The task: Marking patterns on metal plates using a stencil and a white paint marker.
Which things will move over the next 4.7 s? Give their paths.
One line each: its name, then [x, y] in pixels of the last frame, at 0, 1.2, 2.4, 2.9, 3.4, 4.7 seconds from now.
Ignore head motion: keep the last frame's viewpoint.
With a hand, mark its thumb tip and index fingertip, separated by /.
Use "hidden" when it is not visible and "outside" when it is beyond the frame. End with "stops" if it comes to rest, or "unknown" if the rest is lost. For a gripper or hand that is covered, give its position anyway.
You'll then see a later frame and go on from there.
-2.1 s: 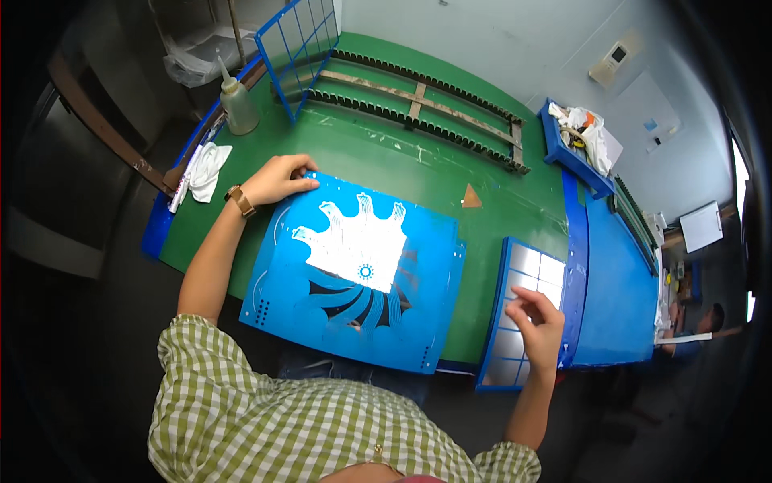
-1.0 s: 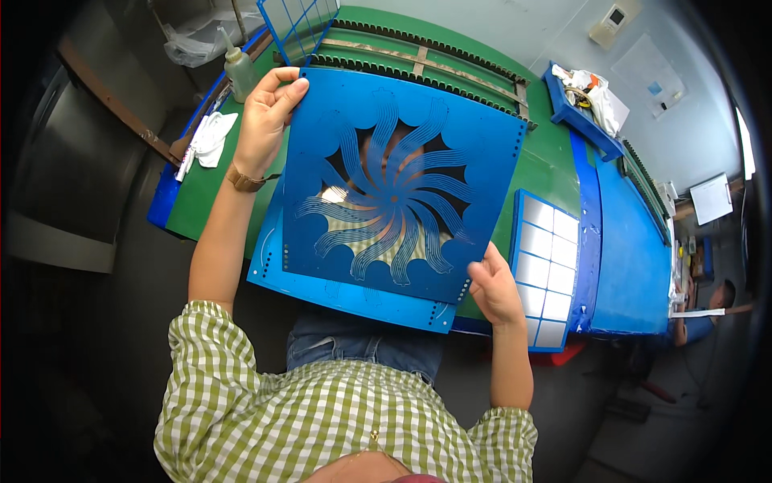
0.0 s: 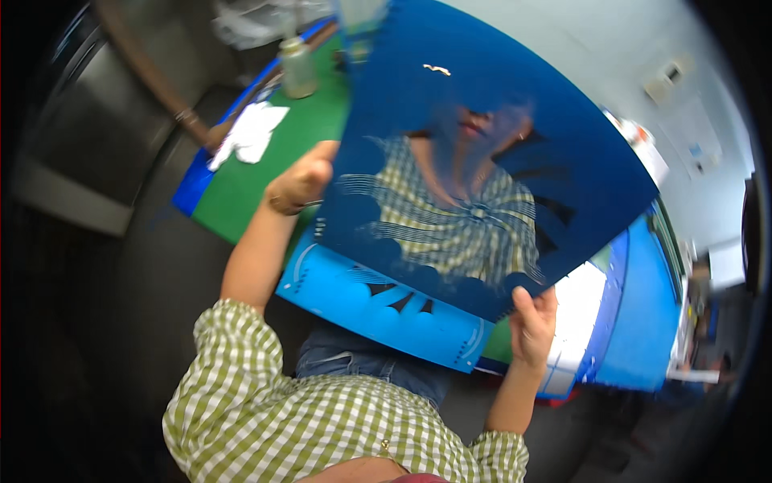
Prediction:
blue metal plate with swirl pattern: [475, 193] [476, 219] [444, 247] [441, 247] [432, 247] [482, 227]
left hand: [312, 173]/[365, 150] [364, 185]/[396, 161] [375, 143]/[392, 120] [374, 136]/[389, 108] [373, 133]/[398, 128] [393, 193]/[406, 180]
right hand: [518, 292]/[528, 272] [518, 308]/[526, 276] [499, 314]/[501, 292] [509, 312]/[505, 294] [524, 279]/[533, 248] [545, 275]/[535, 274]

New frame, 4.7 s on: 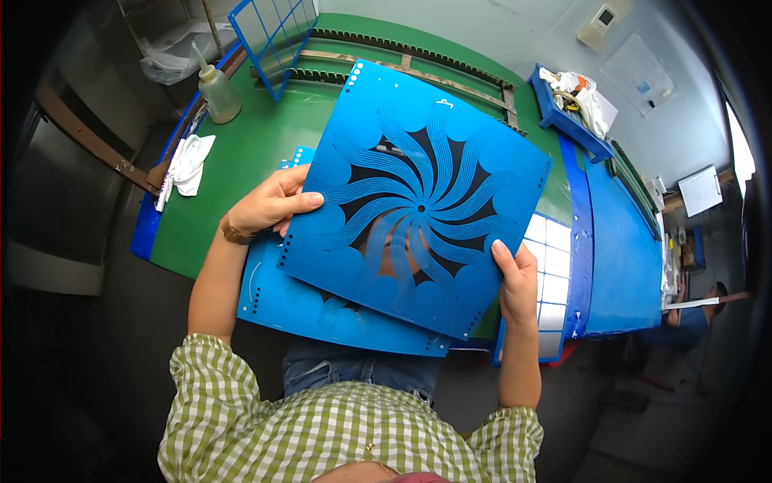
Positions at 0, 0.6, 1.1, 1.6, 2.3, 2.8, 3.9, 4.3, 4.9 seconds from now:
blue metal plate with swirl pattern: [420, 209] [418, 208] [418, 204] [418, 204] [417, 202] [418, 202] [398, 234] [381, 247] [381, 247]
white paint marker: [168, 186] [168, 186] [168, 186] [168, 186] [168, 186] [168, 186] [168, 186] [225, 205] [378, 251]
left hand: [321, 195]/[335, 179] [320, 193]/[338, 179] [316, 192]/[333, 175] [316, 194]/[332, 178] [315, 191]/[334, 177] [314, 193]/[332, 178] [214, 152]/[216, 144] [167, 185]/[165, 167] [355, 289]/[362, 251]
right hand: [499, 243]/[488, 244] [496, 241]/[483, 240] [487, 252]/[484, 246] [487, 250]/[483, 245] [487, 246]/[483, 245] [487, 247]/[484, 245] [474, 251]/[477, 265] [487, 257]/[487, 258] [375, 247]/[370, 224]

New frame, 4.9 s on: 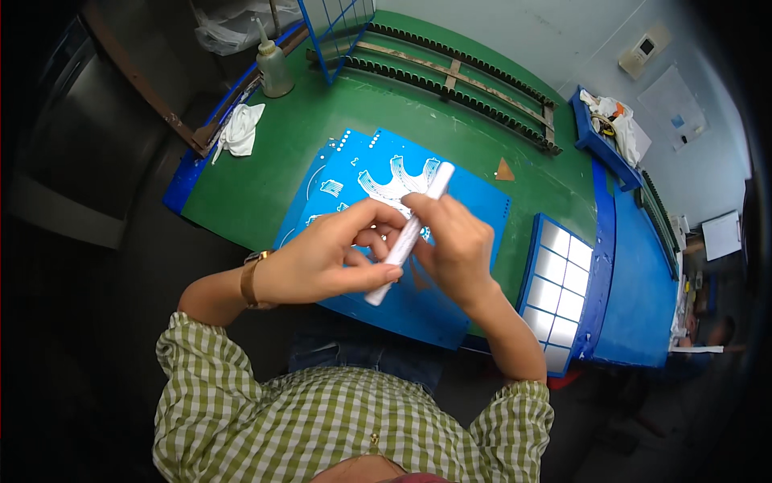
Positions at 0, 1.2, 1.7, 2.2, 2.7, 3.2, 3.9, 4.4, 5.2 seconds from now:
white paint marker: [411, 232] [454, 167] [452, 172] stops
white marker cap: [378, 293] [295, 122] stops
left hand: [387, 260]/[398, 227] [301, 131]/[295, 120] [302, 131]/[296, 119] [302, 131]/[296, 120] [196, 203]/[212, 207] [300, 385]/[299, 393] [301, 386]/[299, 392] [292, 382]/[289, 386] [365, 165]/[374, 134]
right hand: [410, 227]/[409, 203] [408, 166]/[417, 174] unknown

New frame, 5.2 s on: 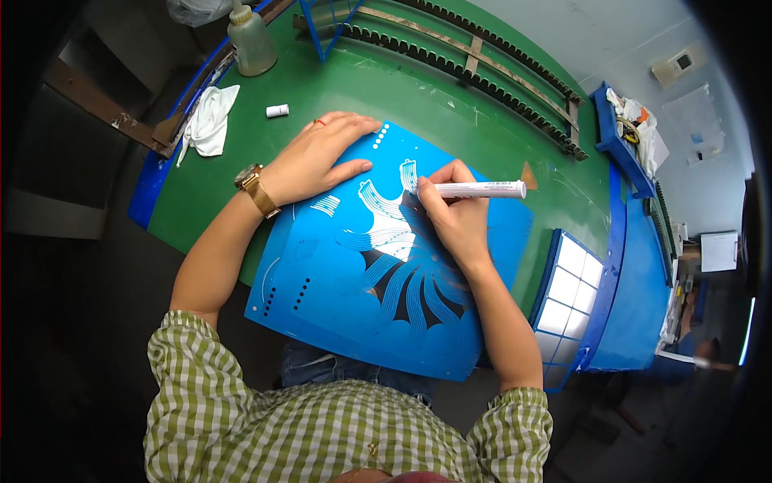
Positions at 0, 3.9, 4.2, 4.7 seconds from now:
white paint marker: [474, 190] [476, 191] [480, 192] [578, 206]
right hand: [420, 182]/[432, 191] [421, 181]/[434, 190] [425, 180]/[437, 188] [554, 166]/[550, 149]

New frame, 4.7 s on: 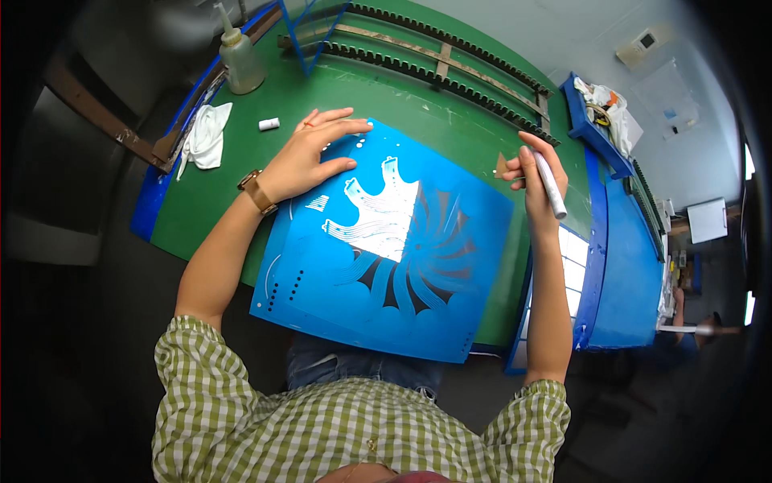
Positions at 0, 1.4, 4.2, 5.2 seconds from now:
white paint marker: [549, 184] [533, 190] stops
brown triangular scraper: [502, 165] [415, 179] [411, 184] [471, 143]
right hand: [524, 152]/[520, 137] [403, 182]/[410, 181] [397, 188]/[408, 187] [531, 221]/[508, 213]

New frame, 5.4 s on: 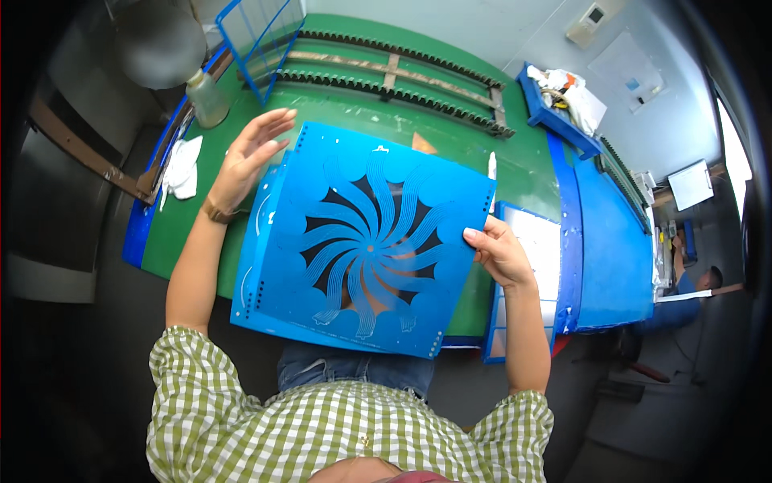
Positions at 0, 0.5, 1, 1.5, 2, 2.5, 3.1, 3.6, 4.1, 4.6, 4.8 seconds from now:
blue metal plate with swirl pattern: [370, 248] [625, 98] [551, 69] [549, 71] [551, 68] [478, 75] stops
blue metal plate with swirl pattern: [265, 235] [265, 235] [265, 235] [265, 235] [265, 235] [265, 235] [349, 248] [348, 249] [351, 239] [350, 208] [353, 202]
white paint marker: [492, 173] [492, 173] [492, 173] [492, 173] [492, 173] [492, 173] [507, 186] [499, 209] [491, 207] [498, 207] [509, 185]
left hand: [275, 145]/[283, 111] [263, 136]/[276, 121] [256, 128]/[264, 122] [261, 130]/[270, 123] [264, 131]/[272, 125] [274, 133]/[281, 131] [291, 150]/[290, 142] [279, 139]/[285, 130] [275, 138]/[295, 139] [270, 133]/[288, 128] [262, 130]/[283, 121]
right hand: [468, 232]/[457, 226] [645, 152]/[638, 158] [569, 92]/[580, 82] [565, 89]/[573, 81] [562, 82]/[569, 79] [505, 160]/[516, 153] [494, 190]/[502, 166] [488, 194]/[484, 186] [462, 199]/[463, 181] [482, 198]/[481, 190] [465, 211]/[488, 182]

